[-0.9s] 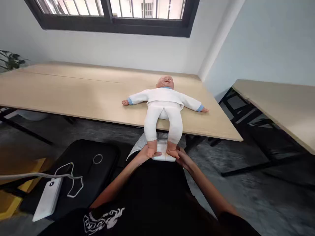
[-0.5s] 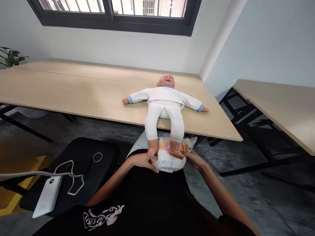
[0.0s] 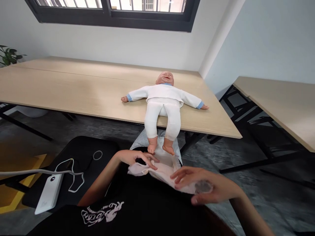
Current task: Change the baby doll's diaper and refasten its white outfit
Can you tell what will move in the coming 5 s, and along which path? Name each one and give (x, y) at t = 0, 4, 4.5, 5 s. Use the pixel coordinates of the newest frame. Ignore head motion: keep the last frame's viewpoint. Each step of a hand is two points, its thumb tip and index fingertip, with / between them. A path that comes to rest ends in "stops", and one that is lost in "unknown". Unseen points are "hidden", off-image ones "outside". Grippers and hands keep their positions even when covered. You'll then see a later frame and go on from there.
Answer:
white disposable diaper: (165, 172) hidden hidden (164, 136)

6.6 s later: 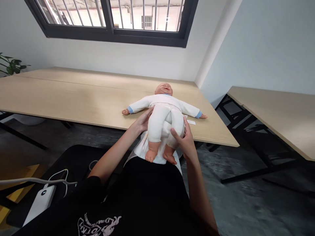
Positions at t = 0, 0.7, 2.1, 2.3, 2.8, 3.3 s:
white disposable diaper: (163, 141) (164, 140) (164, 139) (164, 139) (157, 144) (160, 148)
left hand: (156, 108)/(161, 109) (158, 106)/(165, 111) (153, 130)/(156, 115) (151, 127)/(156, 115) (158, 114)/(164, 116) (164, 127)/(159, 118)
right hand: (171, 129)/(183, 116) (171, 128)/(182, 115) (171, 127)/(182, 116) (172, 128)/(182, 116) (170, 119)/(179, 110) (170, 123)/(178, 113)

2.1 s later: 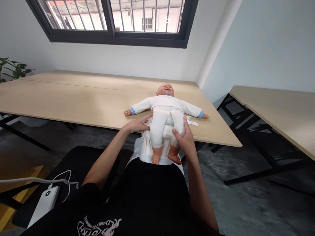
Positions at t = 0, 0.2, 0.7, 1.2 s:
white disposable diaper: (166, 139) (166, 138) (158, 144) (161, 148)
left hand: (154, 130)/(157, 114) (153, 127)/(157, 115) (159, 114)/(166, 116) (166, 127)/(160, 118)
right hand: (172, 127)/(184, 115) (173, 127)/(183, 116) (172, 119)/(180, 110) (171, 123)/(179, 113)

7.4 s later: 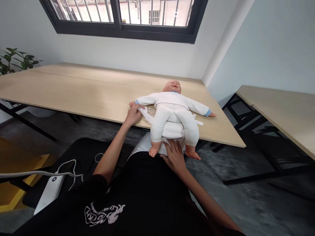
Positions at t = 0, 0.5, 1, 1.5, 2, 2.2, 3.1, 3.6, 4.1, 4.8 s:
white disposable diaper: (173, 132) (173, 132) (173, 133) (166, 126) (173, 112) (173, 115) (174, 118) (175, 117) (174, 118) (167, 118)
left hand: (140, 112)/(144, 110) (142, 111)/(140, 109) (146, 116)/(148, 115) (142, 121)/(142, 121) (157, 136)/(151, 128) (156, 138)/(150, 131) unknown
right hand: (162, 154)/(163, 145) (165, 155)/(160, 152) (171, 152)/(164, 150) (170, 119)/(169, 121) (173, 90)/(172, 89) (169, 99)/(170, 100) (167, 97)/(172, 95) (194, 99)/(195, 101) unknown

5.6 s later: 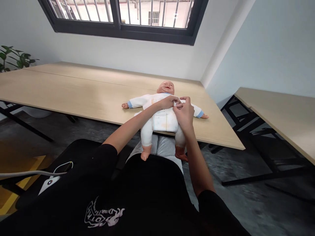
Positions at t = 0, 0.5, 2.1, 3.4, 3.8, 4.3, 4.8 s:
left hand: (173, 106)/(179, 108) (175, 103)/(175, 104) (148, 116)/(146, 115) (145, 107)/(143, 103) (148, 107)/(146, 104) (145, 108)/(144, 104) (150, 107)/(148, 102)
right hand: (176, 108)/(179, 100) (173, 107)/(174, 100) (168, 111)/(167, 109) (149, 110)/(151, 97) (149, 109)/(147, 109) (152, 110)/(148, 108) (151, 104)/(149, 105)

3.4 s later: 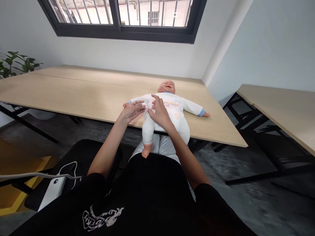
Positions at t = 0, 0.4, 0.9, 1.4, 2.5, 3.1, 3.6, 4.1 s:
left hand: (146, 106)/(144, 102) (148, 106)/(147, 103) (145, 108)/(144, 103) (150, 106)/(148, 101) (166, 107)/(164, 106) (167, 113)/(167, 112) (168, 116)/(168, 109) (162, 111)/(166, 110)
right hand: (150, 109)/(151, 96) (149, 108)/(148, 108) (153, 109)/(148, 107) (152, 103)/(150, 104) (167, 108)/(165, 107) (172, 113)/(170, 109) (170, 113)/(168, 109) (178, 114)/(174, 110)

